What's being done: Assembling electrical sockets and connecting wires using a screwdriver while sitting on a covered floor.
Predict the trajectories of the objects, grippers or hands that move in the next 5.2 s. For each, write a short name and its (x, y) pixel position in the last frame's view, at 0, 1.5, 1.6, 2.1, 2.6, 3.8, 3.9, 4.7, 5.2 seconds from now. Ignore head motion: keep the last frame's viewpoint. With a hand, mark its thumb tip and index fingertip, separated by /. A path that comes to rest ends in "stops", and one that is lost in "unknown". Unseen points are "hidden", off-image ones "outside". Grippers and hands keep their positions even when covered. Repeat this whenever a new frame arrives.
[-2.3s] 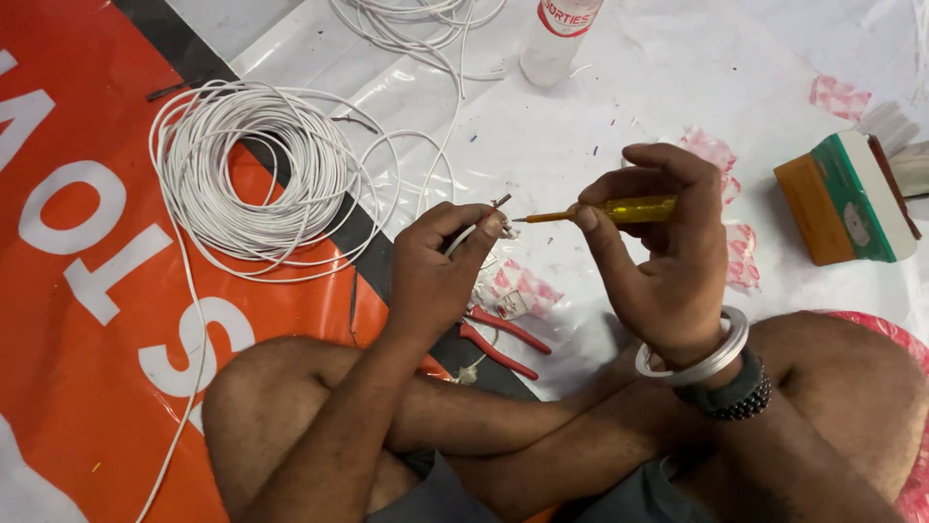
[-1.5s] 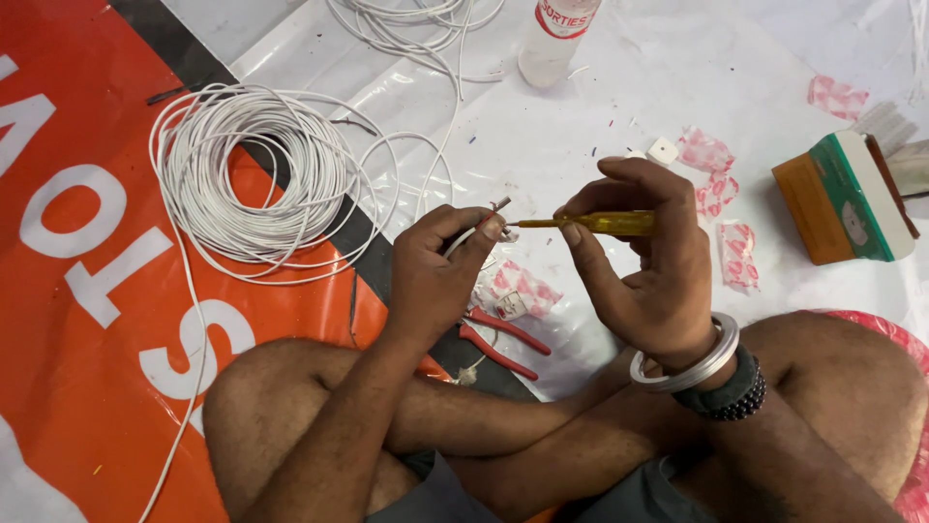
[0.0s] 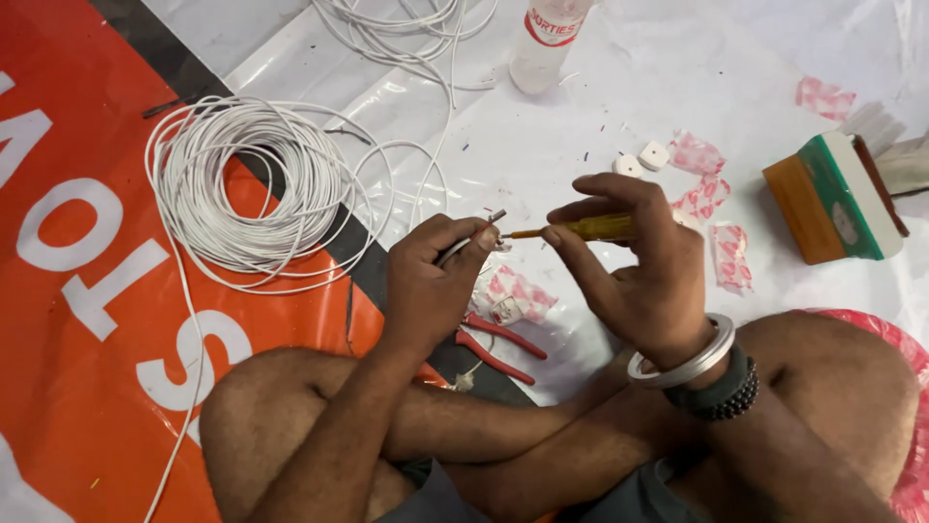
yellow-handled screwdriver: (584, 230) (586, 230) (585, 233) (586, 228) (590, 227) (564, 236) stops
metal terminal insert: (496, 241) (500, 243) (500, 243) (498, 239) (498, 240) (513, 233) stops
right hand: (553, 236)/(587, 178) (549, 241)/(586, 196) (546, 240)/(587, 199) (550, 234)/(593, 187) (550, 225)/(607, 189) (530, 236)/(517, 225) (528, 236)/(516, 229) (528, 234)/(517, 222) (531, 235)/(522, 218)

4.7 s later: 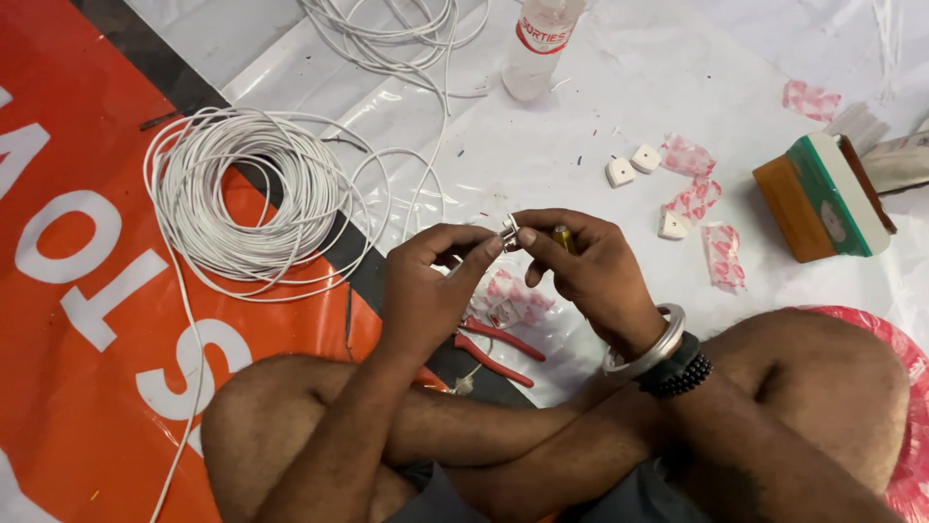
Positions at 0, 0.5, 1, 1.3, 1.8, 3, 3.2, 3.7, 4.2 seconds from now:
yellow-handled screwdriver: (563, 238) (565, 241) (563, 248) (564, 248) (562, 254) (567, 227) (532, 275) (524, 289) (521, 268)
white cable end: (459, 260) (462, 256) (460, 256) (460, 256) (462, 254) (450, 254) stops
metal terminal insert: (509, 234) (513, 234) (510, 240) (510, 241) (506, 243) (498, 220) stops
left hand: (497, 244)/(491, 235) (493, 239)/(487, 236) (492, 243)/(485, 241) (496, 246)/(486, 241) (497, 245)/(487, 242) (485, 237)/(482, 233) stops
right hand: (524, 236)/(514, 224) (527, 236)/(518, 220) (524, 242)/(514, 218) (525, 243)/(515, 219) (520, 250)/(512, 228) (533, 224)/(523, 220) (521, 282)/(517, 277) (515, 304)/(515, 297) (497, 281)/(506, 266)

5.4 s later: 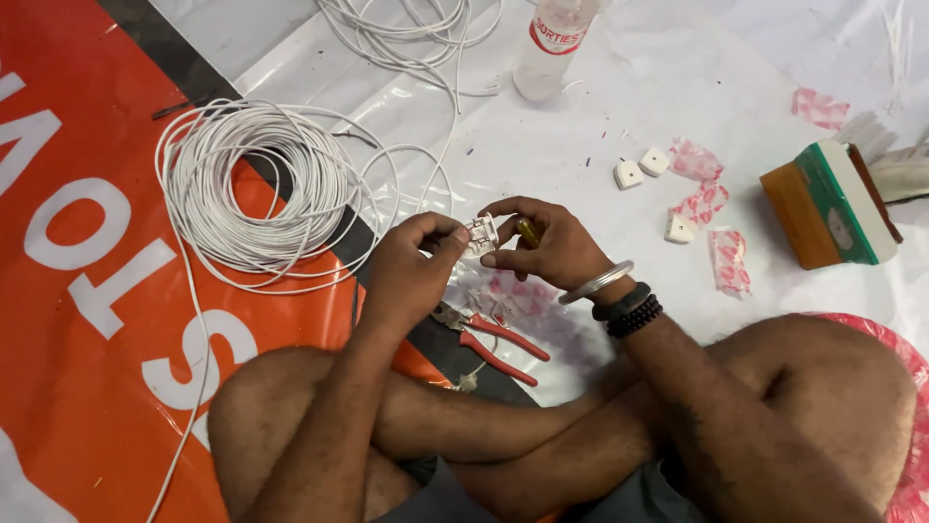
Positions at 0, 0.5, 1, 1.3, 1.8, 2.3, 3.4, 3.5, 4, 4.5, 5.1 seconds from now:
white cable end: (431, 253) (430, 252) (432, 252) (434, 251) (438, 251) (438, 248) (442, 240) (441, 241) (448, 236) hidden hidden
left hand: (465, 235)/(460, 236) (464, 236)/(458, 238) (464, 237)/(459, 241) (466, 237)/(457, 240) (469, 240)/(451, 226) (469, 243)/(457, 235) (468, 237)/(456, 232) (467, 237)/(455, 232) (460, 241)/(462, 229) (643, 240)/(648, 232) (644, 231)/(641, 232)
right hand: (487, 262)/(484, 217) (489, 261)/(483, 216) (489, 261)/(483, 217) (490, 263)/(484, 219) (492, 262)/(485, 215) (495, 248)/(487, 217) (491, 244)/(484, 229) (489, 244)/(482, 229) (497, 235)/(490, 222) (550, 252)/(539, 222) (547, 239)/(536, 203)

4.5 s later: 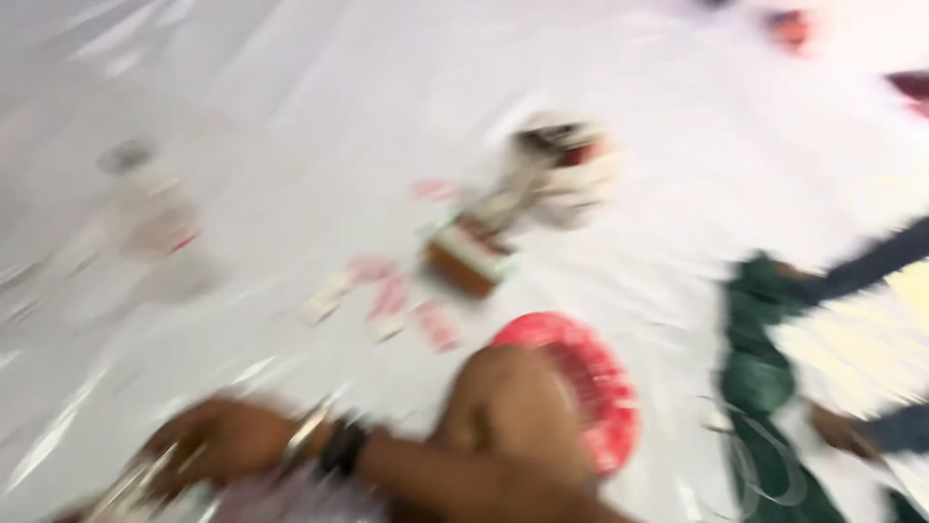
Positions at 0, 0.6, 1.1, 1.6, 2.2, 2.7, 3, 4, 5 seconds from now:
yellow-handled screwdriver: hidden hidden (272, 341) (284, 335) (284, 341) (291, 349) (296, 354) (288, 363) (285, 354)
metal terminal insert: hidden hidden (224, 384) (236, 372) (232, 377) (233, 380) (233, 383) (245, 383) (235, 381)
white plastic socket base: hidden hidden (219, 387) (232, 374) (227, 380) (227, 383) (229, 385) (241, 385) (230, 383)
left hand: (303, 352)/(307, 340) (299, 343)/(306, 342) (212, 401)/(220, 388) (228, 385)/(229, 365) (232, 384)/(229, 367) (230, 391)/(230, 369) (226, 394)/(236, 371) (253, 398)/(250, 369) (241, 393)/(241, 369)
right hand: (234, 420)/(212, 399) (207, 420)/(177, 396) (241, 378)/(211, 361) (254, 367)/(221, 350) (255, 372)/(217, 356) (264, 385)/(217, 356) (268, 397)/(209, 354) (251, 391)/(233, 365) (246, 380)/(221, 359)

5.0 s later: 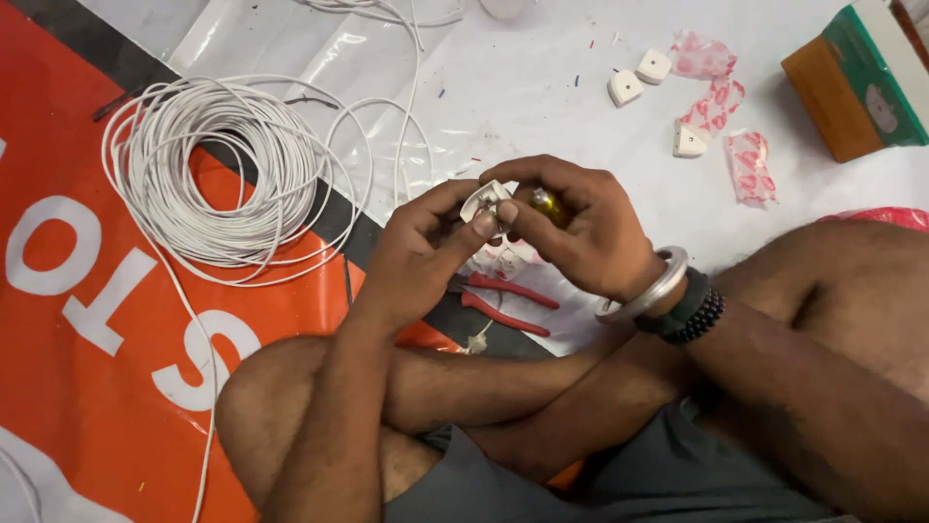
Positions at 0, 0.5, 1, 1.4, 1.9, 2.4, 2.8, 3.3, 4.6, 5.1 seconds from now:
yellow-handled screwdriver: (549, 205) (538, 204) (529, 203) (524, 202) (535, 190) (524, 210) (529, 233) (527, 233) (527, 201) (543, 207)
white cable end: hidden hidden hidden (428, 235) (462, 242) (461, 243) (452, 259) (461, 253) (444, 253) (442, 257)
metal terminal insert: (491, 205) (433, 186) (438, 193) (448, 198) hidden hidden hidden hidden hidden hidden
white plastic socket base: (486, 205) (429, 189) (434, 198) (444, 202) (477, 234) (475, 235) (472, 241) (478, 240) (477, 233) (482, 231)
white plastic socket cover: (486, 259) (486, 259) (481, 265) (490, 215) (489, 214) (486, 212) (486, 231) (493, 229) (482, 218) (487, 218)
left hand: (491, 220)/(500, 194) (425, 196)/(438, 198) (423, 203)/(442, 200) (420, 207)/(443, 196) (459, 219)/(479, 216) (457, 223)/(476, 224) (444, 207)/(481, 234) (452, 204)/(485, 233) (459, 212)/(480, 227) (472, 220)/(480, 214)
right hand: (502, 212)/(489, 175) (508, 279)/(488, 259) (499, 272)/(496, 263) (501, 205)/(495, 198) (502, 194)/(491, 185) (483, 241)/(481, 190) (495, 257)/(469, 212) (497, 257)/(467, 218) (495, 207)/(491, 214) (493, 221)/(498, 210)

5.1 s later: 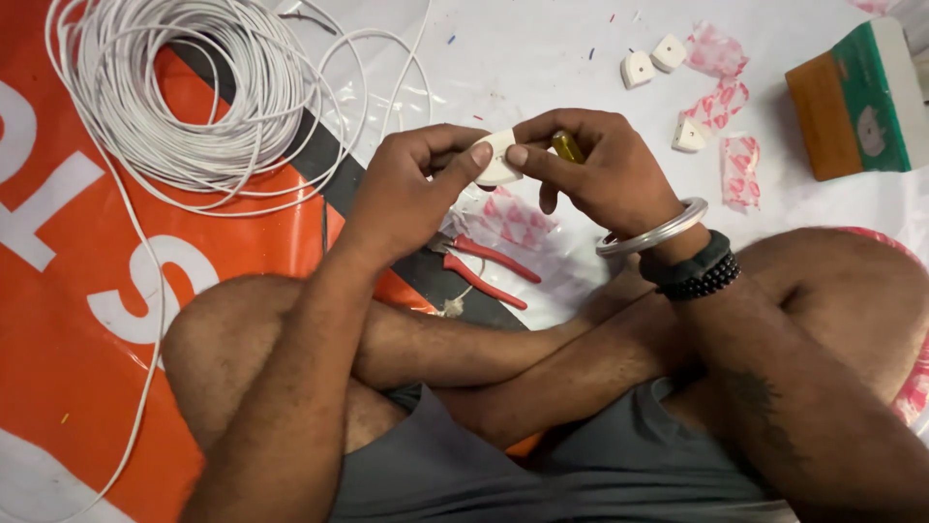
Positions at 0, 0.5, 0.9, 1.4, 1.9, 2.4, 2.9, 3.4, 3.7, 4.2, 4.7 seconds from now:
yellow-handled screwdriver: (566, 148) (571, 169) (571, 169) (566, 147) (548, 146) (532, 163) (549, 130) (532, 145) (534, 144) (527, 140) (530, 138)
white cable end: (447, 189) (447, 192) (445, 180) (448, 178) (410, 185) (411, 198) (415, 195) (427, 190) (433, 190) (428, 197) (438, 185)
white plastic socket base: (495, 166) (493, 169) (495, 165) (493, 163) (440, 143) (440, 150) (441, 142) (455, 143) (459, 138) (460, 148) (453, 147)
white plastic socket cover: (496, 155) (494, 160) (496, 157) (493, 155) (441, 138) (441, 145) (441, 137) (455, 138) (459, 134) (460, 143) (453, 143)
left hand: (489, 151)/(493, 148) (501, 180)/(497, 148) (497, 180)/(499, 145) (494, 162)/(489, 141) (433, 136)/(443, 144) (425, 139)/(451, 150) (420, 130)/(448, 141) (449, 133)/(456, 135) (459, 134)/(462, 134) (455, 142)/(460, 140) (451, 137)/(456, 141)
right hand: (512, 155)/(514, 146) (511, 181)/(514, 150) (508, 180)/(514, 147) (512, 145)/(510, 128) (528, 143)/(528, 135) (514, 164)/(514, 160) (493, 126)/(489, 118) (474, 145)/(472, 132) (476, 144)/(486, 132) (465, 145)/(475, 132) (475, 139)/(469, 131)

